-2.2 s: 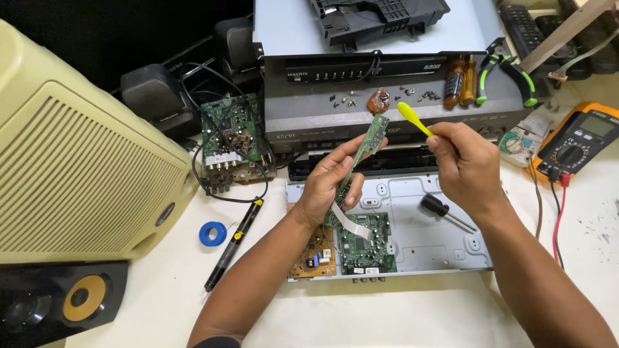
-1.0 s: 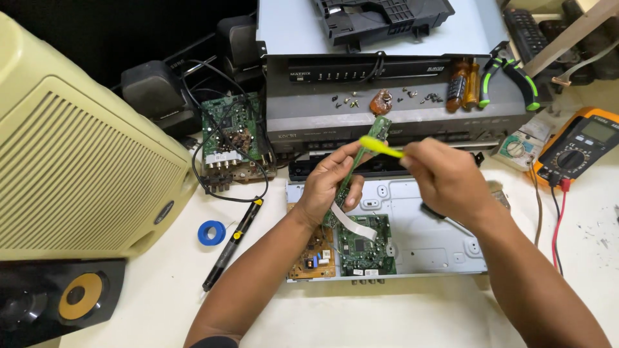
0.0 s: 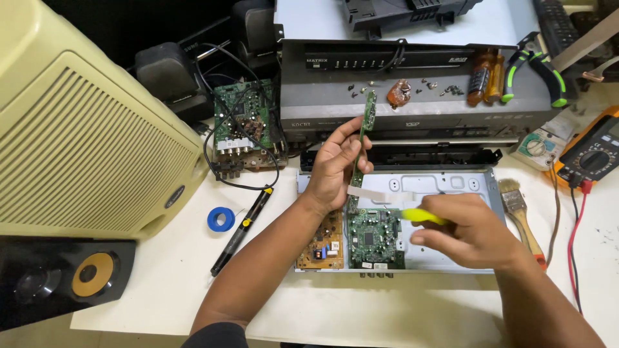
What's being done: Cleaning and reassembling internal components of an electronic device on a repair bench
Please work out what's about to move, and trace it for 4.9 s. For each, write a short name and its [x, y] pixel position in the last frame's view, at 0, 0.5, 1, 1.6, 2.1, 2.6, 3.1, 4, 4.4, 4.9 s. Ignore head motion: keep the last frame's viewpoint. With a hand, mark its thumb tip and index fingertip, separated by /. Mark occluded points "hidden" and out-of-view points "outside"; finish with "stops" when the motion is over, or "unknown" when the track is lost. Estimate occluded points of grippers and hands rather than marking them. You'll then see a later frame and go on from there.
yellow toothbrush: [433, 218] [395, 183] [414, 157] [423, 171] [432, 180] [421, 188] [392, 205] [398, 201] [380, 201] [426, 139]
narrow green-and-brown circuit board with ribbon cable: [362, 147] [369, 149] [394, 141] [383, 139] [379, 133] [377, 129] [372, 126] [378, 129] [381, 130] [384, 140]
left hand: [360, 144]/[364, 120] [377, 152]/[364, 134] [374, 151]/[398, 139] [374, 151]/[384, 130] [374, 156]/[378, 121] [369, 150]/[375, 121] [366, 148]/[369, 117] [348, 137]/[376, 122] [342, 138]/[380, 125] [370, 151]/[391, 133]
right hand: [410, 237]/[440, 232] [370, 193]/[374, 178] [387, 175]/[387, 171] [425, 179]/[410, 167] [433, 191]/[431, 167] [428, 209]/[427, 190] [400, 223]/[392, 205] [414, 205]/[401, 199] [413, 216]/[396, 208] [448, 146]/[444, 144]

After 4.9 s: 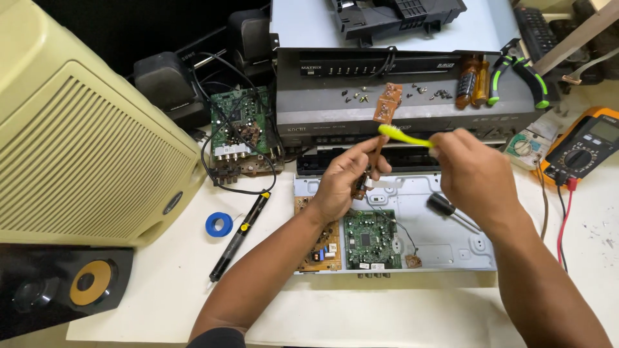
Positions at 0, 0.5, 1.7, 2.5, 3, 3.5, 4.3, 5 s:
yellow toothbrush: [419, 142] [415, 139] [559, 194] [526, 207] [513, 206] [517, 211] stops
narrow green-and-brown circuit board with ribbon cable: [378, 143] [384, 146] [375, 141] [376, 138] [375, 140] [385, 142] [391, 169] [393, 162]
left hand: [365, 154]/[385, 137] [376, 164]/[391, 142] [371, 158]/[382, 141] [375, 163]/[382, 145] [374, 163]/[383, 146] [376, 169]/[384, 152] [371, 176]/[380, 148] [374, 160]/[368, 137]
right hand: [440, 148]/[436, 146] [436, 140]/[424, 134] [559, 229]/[567, 191] [513, 233]/[510, 225] [516, 238]/[505, 217] [465, 208]/[466, 194] [445, 155]/[430, 148] [443, 157]/[431, 152]

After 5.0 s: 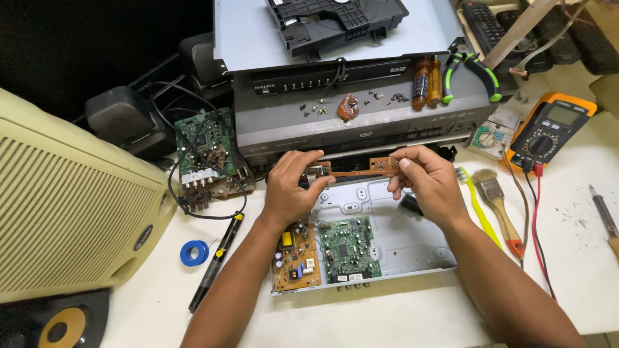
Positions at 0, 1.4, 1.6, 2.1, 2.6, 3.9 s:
narrow green-and-brown circuit board with ribbon cable: [354, 173] [356, 178] [356, 177] [358, 179] [355, 171] [363, 164]
left hand: [334, 175]/[324, 152] [337, 181]/[331, 163] [337, 182]/[330, 162] [338, 183]/[332, 160] [322, 174]/[313, 147] [306, 168]/[310, 152]
right hand: [403, 163]/[392, 158] [392, 171]/[389, 169] [392, 172]/[390, 168] [388, 168]/[393, 167] [398, 164]/[394, 156] [418, 154]/[409, 148]

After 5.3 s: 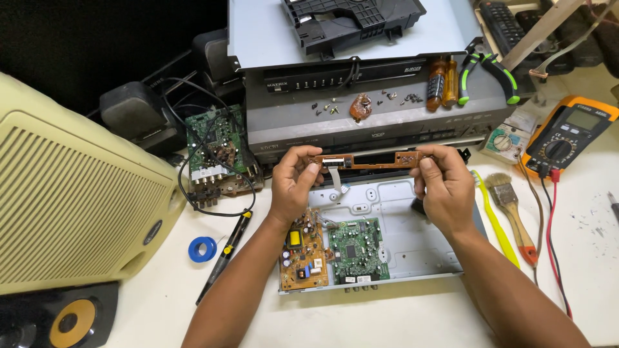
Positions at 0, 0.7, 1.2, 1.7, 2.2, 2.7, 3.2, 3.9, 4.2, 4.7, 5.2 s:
narrow green-and-brown circuit board with ribbon cable: [370, 165] [369, 170] [365, 175] [368, 173] [368, 173] [372, 178] [374, 176] [373, 173] [371, 166] stops
left hand: [313, 164]/[319, 153] [336, 175]/[327, 157] [340, 175]/[339, 167] [337, 178]/[333, 158] [337, 175]/[332, 158] [337, 179]/[329, 161] [339, 179]/[341, 159] [345, 187]/[334, 156] [344, 183]/[331, 153] stops
right hand: [428, 158]/[418, 151] [426, 164]/[419, 155] [417, 178]/[409, 171] [427, 165]/[420, 155] [422, 162]/[416, 155] [433, 190]/[430, 172] [439, 189]/[432, 170] [433, 175]/[433, 160] [428, 166]/[426, 150] [426, 162]/[416, 148] [426, 162]/[419, 148]

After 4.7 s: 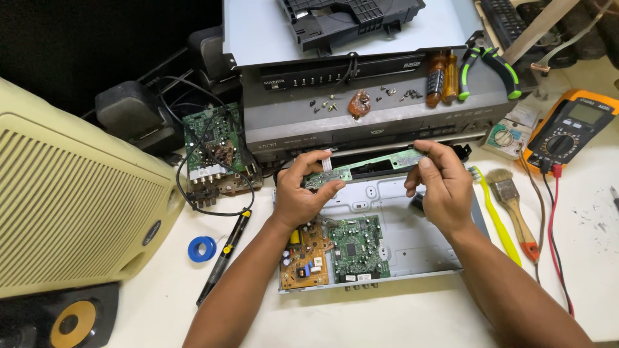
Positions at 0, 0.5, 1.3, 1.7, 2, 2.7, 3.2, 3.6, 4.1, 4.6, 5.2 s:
narrow green-and-brown circuit board with ribbon cable: [368, 162] [367, 161] [364, 170] [368, 183] [365, 182] [358, 192] [373, 175] [383, 181] [379, 188] [389, 167] [369, 185]
left hand: [343, 182]/[328, 153] [346, 184]/[328, 150] [339, 174]/[320, 137] [323, 163]/[332, 155] [317, 161]/[328, 156] [313, 160]/[327, 157] [324, 166]/[336, 157] [330, 210]/[342, 210] [331, 229]/[339, 228] [320, 180]/[322, 162] [323, 193]/[333, 193]
right hand: [426, 159]/[416, 145] [426, 159]/[419, 144] [422, 162]/[422, 156] [398, 168]/[399, 161] [379, 188]/[382, 175] [375, 199]/[369, 188] [391, 176]/[387, 173] [396, 180]/[391, 180] [390, 185]/[384, 185] [404, 166]/[396, 165] [390, 189]/[386, 190]

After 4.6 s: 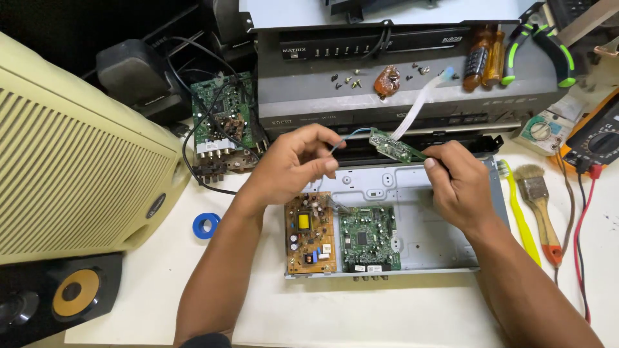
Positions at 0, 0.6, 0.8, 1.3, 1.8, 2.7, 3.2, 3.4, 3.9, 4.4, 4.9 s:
narrow green-and-brown circuit board with ribbon cable: [416, 155] [390, 172] [393, 175] [388, 169] [391, 179] [400, 189] [397, 180] [387, 186] [403, 192] [385, 168] [374, 178]
left hand: [339, 164]/[343, 144] [340, 178]/[352, 179] [349, 176]/[358, 177] [358, 159]/[358, 151] [376, 169]/[363, 170] [391, 194]/[393, 179] [366, 165]/[373, 159] [370, 189]/[377, 185] [388, 200]/[358, 126] [360, 186]/[374, 160] [335, 186]/[351, 184]
right hand: [432, 155]/[422, 152] [411, 177]/[405, 178] [411, 178]/[403, 178] [399, 178]/[390, 168] [400, 186]/[395, 180] [399, 186]/[394, 183] [409, 168]/[410, 158] [398, 182]/[419, 151] [435, 118]/[434, 123] [520, 126]/[515, 130] [478, 192]/[490, 185]

